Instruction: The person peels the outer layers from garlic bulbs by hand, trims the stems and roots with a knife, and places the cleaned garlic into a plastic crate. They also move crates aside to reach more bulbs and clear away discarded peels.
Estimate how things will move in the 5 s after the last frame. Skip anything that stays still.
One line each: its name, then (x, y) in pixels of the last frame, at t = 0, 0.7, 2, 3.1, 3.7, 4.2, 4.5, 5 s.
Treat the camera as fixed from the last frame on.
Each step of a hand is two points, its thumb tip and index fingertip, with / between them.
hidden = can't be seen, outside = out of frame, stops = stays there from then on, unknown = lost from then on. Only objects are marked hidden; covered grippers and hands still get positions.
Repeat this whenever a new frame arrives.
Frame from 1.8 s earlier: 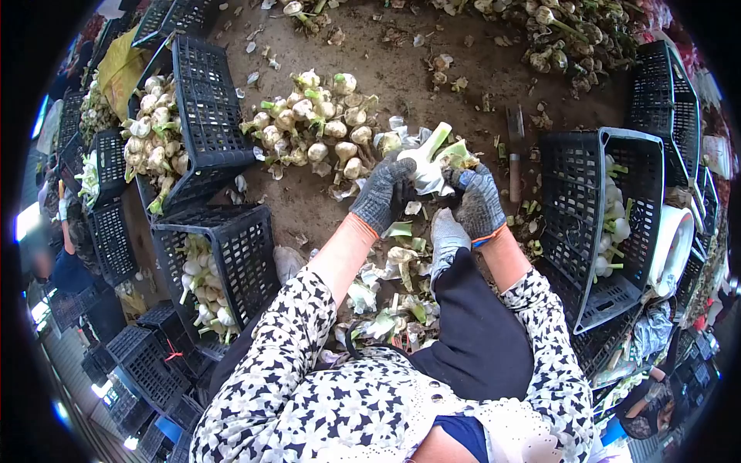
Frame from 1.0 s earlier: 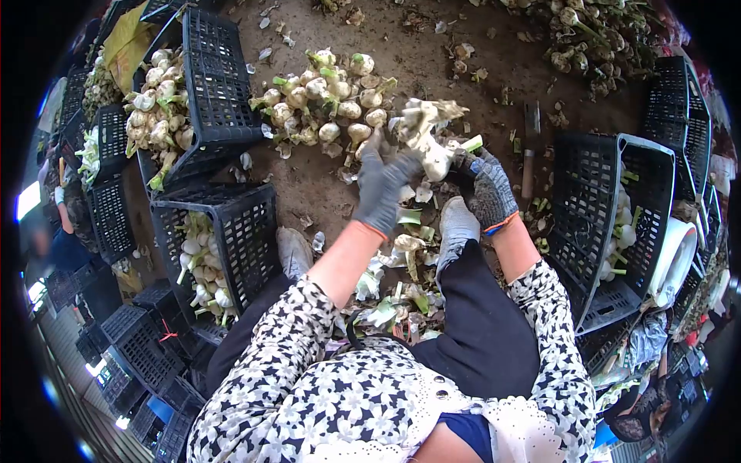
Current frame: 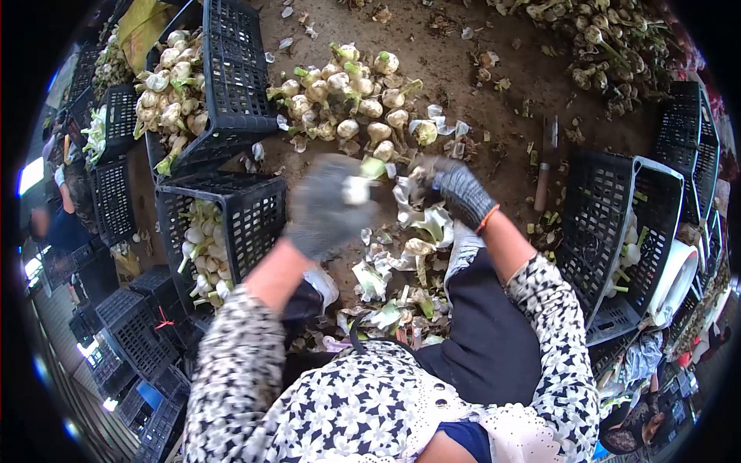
garlic bulb with stem: hidden (420, 165) (421, 174) (435, 169) (451, 164) (329, 182) hidden hidden
garlic bulb with stem: (397, 118) (397, 118) (397, 118) (397, 118) (397, 118) (397, 118) (393, 114) (421, 162)
small blue-handled knife: (478, 171) (460, 169) (458, 182) (468, 172) (476, 169) (429, 173) (438, 171) (452, 168)
left hand: (366, 202)/(363, 173) (433, 182)/(424, 142) (436, 181)/(428, 162) (442, 181)/(430, 160) (417, 195)/(426, 198) (339, 193)/(342, 162) (220, 252)/(209, 230) (416, 186)/(410, 154)
right hand: (422, 193)/(419, 176) (452, 160)/(442, 152) (448, 181)/(437, 172) (458, 165)/(451, 157) (472, 160)/(457, 156) (421, 175)/(420, 157) (401, 124)/(392, 115) (442, 156)/(429, 156)

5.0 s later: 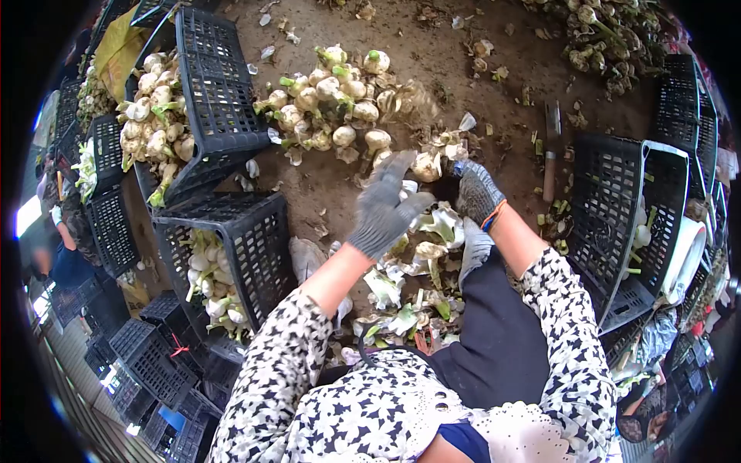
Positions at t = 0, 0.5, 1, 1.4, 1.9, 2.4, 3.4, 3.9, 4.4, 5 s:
garlic bulb with stem: (426, 167) (447, 187) (444, 190) (440, 188) (435, 184) (424, 181) (436, 196) (454, 185) (462, 176) (439, 175)
small blue-handled knife: (459, 169) (463, 176) (468, 183) (468, 185) (477, 191) (468, 195) (452, 201) (472, 182) (479, 172) (456, 181)
left hand: (424, 195)/(415, 161) (460, 201)/(438, 164) (455, 201)/(439, 167) (453, 203)/(443, 171) (423, 161)/(428, 162) (398, 165)/(423, 171) (418, 172)/(430, 182) (469, 203)/(444, 167) (462, 206)/(467, 199) (449, 188)/(425, 179)
right hand: (447, 157)/(432, 158) (458, 183)/(451, 173) (453, 179)/(445, 176) (456, 187)/(447, 177) (462, 196)/(450, 187) (474, 195)/(474, 178) (449, 193)/(455, 178) (469, 176)/(459, 167) (470, 171)/(465, 173) (445, 180)/(442, 183)

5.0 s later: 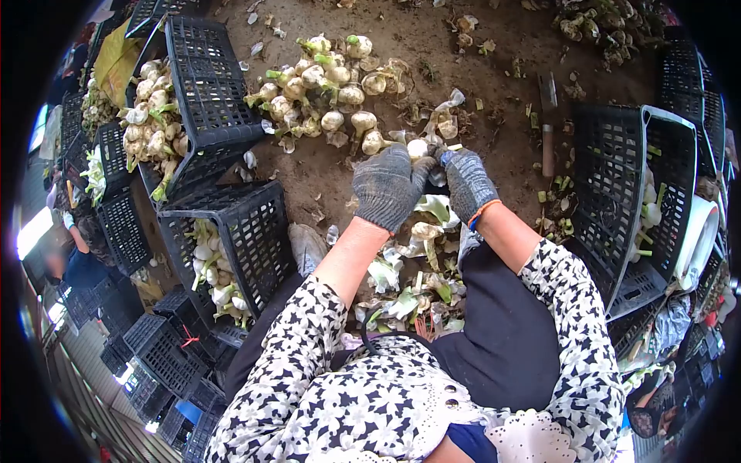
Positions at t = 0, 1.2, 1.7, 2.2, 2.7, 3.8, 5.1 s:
garlic bulb with stem: (418, 149) (415, 165) (416, 158) (402, 167) (312, 202) hidden hidden
garlic bulb with stem: (364, 120) (364, 120) (364, 120) (364, 120) (364, 120) (402, 165) (412, 175)
small blue-handled knife: (445, 157) (445, 168) (453, 165) (440, 166) (386, 200) hidden (445, 159)
left hand: (431, 163)/(407, 155) (404, 168)/(402, 163) (389, 154)/(391, 162) (391, 168)/(392, 164) (316, 199)/(315, 187) (421, 179)/(398, 145) (411, 163)/(414, 151)
right hand: (433, 157)/(431, 161) (430, 173)/(428, 171) (436, 157)/(419, 160) (423, 162)/(408, 162) (382, 218)/(363, 194) (418, 156)/(413, 153) (438, 159)/(430, 154)

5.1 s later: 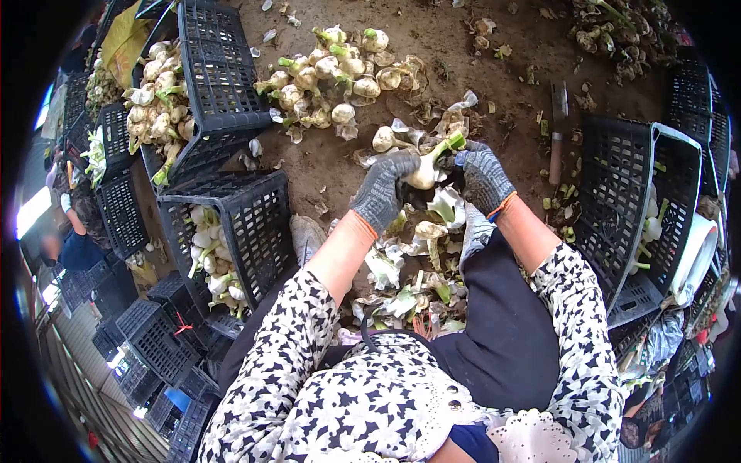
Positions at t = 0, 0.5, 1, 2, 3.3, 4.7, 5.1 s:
garlic bulb with stem: (421, 174) (413, 163) (419, 160) (289, 211) hidden hidden hidden
garlic bulb with stem: (383, 139) (383, 139) (383, 139) (382, 139) (419, 166) (408, 164) (403, 168)
small blue-handled knife: (459, 160) (466, 165) hidden hidden hidden (443, 167) (444, 169)
left hand: (425, 161)/(427, 149) (396, 145)/(426, 152) (440, 165)/(416, 151) (307, 224)/(297, 195) (435, 182)/(423, 148) (428, 179)/(403, 153) (386, 154)/(405, 158)
right hand: (451, 159)/(443, 153) (447, 176)/(439, 171) (446, 147)/(440, 142) (388, 182)/(370, 162) (432, 154)/(431, 153) (431, 168)/(425, 156) (429, 174)/(423, 163)

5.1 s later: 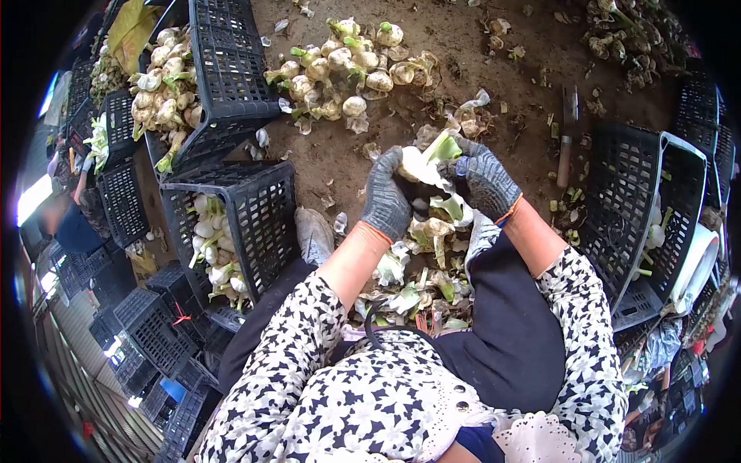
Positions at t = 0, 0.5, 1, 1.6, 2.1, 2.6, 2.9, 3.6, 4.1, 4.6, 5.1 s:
garlic bulb with stem: (415, 163) (412, 165) (432, 155) (451, 149) (438, 157) hidden hidden hidden hidden hidden hidden
garlic bulb with stem: hidden hidden hidden hidden hidden hidden hidden (457, 74) (467, 150) (497, 216) (507, 173)
small pile of garlic bulbs: (340, 72) (340, 72) (340, 72) (340, 72) (340, 72) (340, 72) (345, 70) (425, 104) (407, 106) stops
small blue-handled knife: (457, 166) (470, 168) (471, 159) (473, 148) (465, 154) hidden hidden hidden hidden hidden (529, 180)
left hand: (400, 148)/(418, 153) (393, 143)/(422, 154) (460, 169)/(429, 140) (429, 135)/(434, 136) (447, 182)/(432, 144) (211, 207)/(200, 191) (300, 71)/(271, 76) (407, 97)/(389, 72) (493, 186)/(475, 123) (515, 244)/(506, 196) (523, 186)/(518, 159)
right hand: (443, 170)/(437, 159) (449, 176)/(441, 160) (452, 150)/(446, 142) (467, 144)/(460, 139) (453, 146)/(437, 153) (412, 81)/(428, 53) (391, 51)/(393, 10) (464, 67)/(469, 60) (513, 142)/(501, 136) (527, 216)/(513, 207) (530, 180)/(525, 166)

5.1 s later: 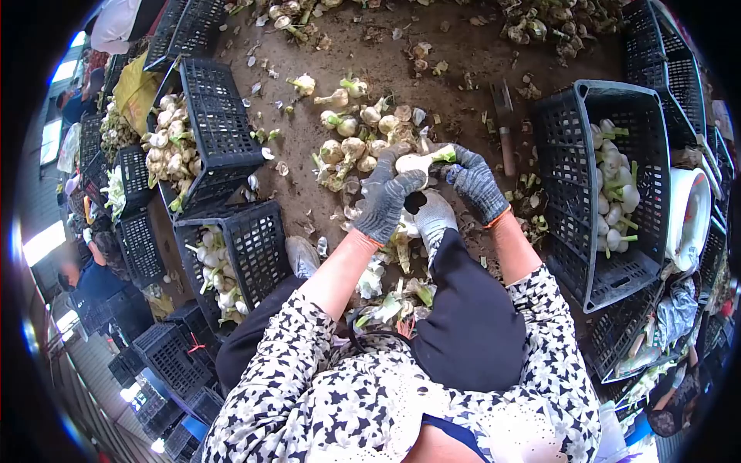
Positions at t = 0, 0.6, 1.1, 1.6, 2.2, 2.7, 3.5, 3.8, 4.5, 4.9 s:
garlic bulb with stem: (411, 167) (401, 154) (400, 144) (403, 150) (385, 159) (408, 159) (201, 240) hidden hidden hidden
garlic bulb with stem: hidden hidden hidden (382, 123) (382, 123) (382, 123) (386, 119) (397, 132) (390, 158) (386, 156)
small blue-handled knife: (438, 169) hidden hidden hidden (411, 157) (429, 160) hidden hidden (419, 156) (418, 156)
left hand: (418, 171)/(418, 153) (382, 137)/(412, 148) (398, 145)/(399, 140) (370, 142)/(376, 136) (377, 171)/(360, 164) (407, 221)/(411, 220) (214, 242)/(213, 239) (355, 191)/(338, 155) (412, 174)/(397, 141) (408, 173)/(392, 139)
right hand: (438, 168)/(431, 158) (433, 149)/(420, 140) (422, 145)/(416, 138) (422, 141)/(412, 141) (404, 150)/(399, 142) (403, 174)/(396, 163) (395, 142)/(389, 132) (421, 122)/(417, 116) (407, 146)/(405, 141) (407, 150)/(401, 145)

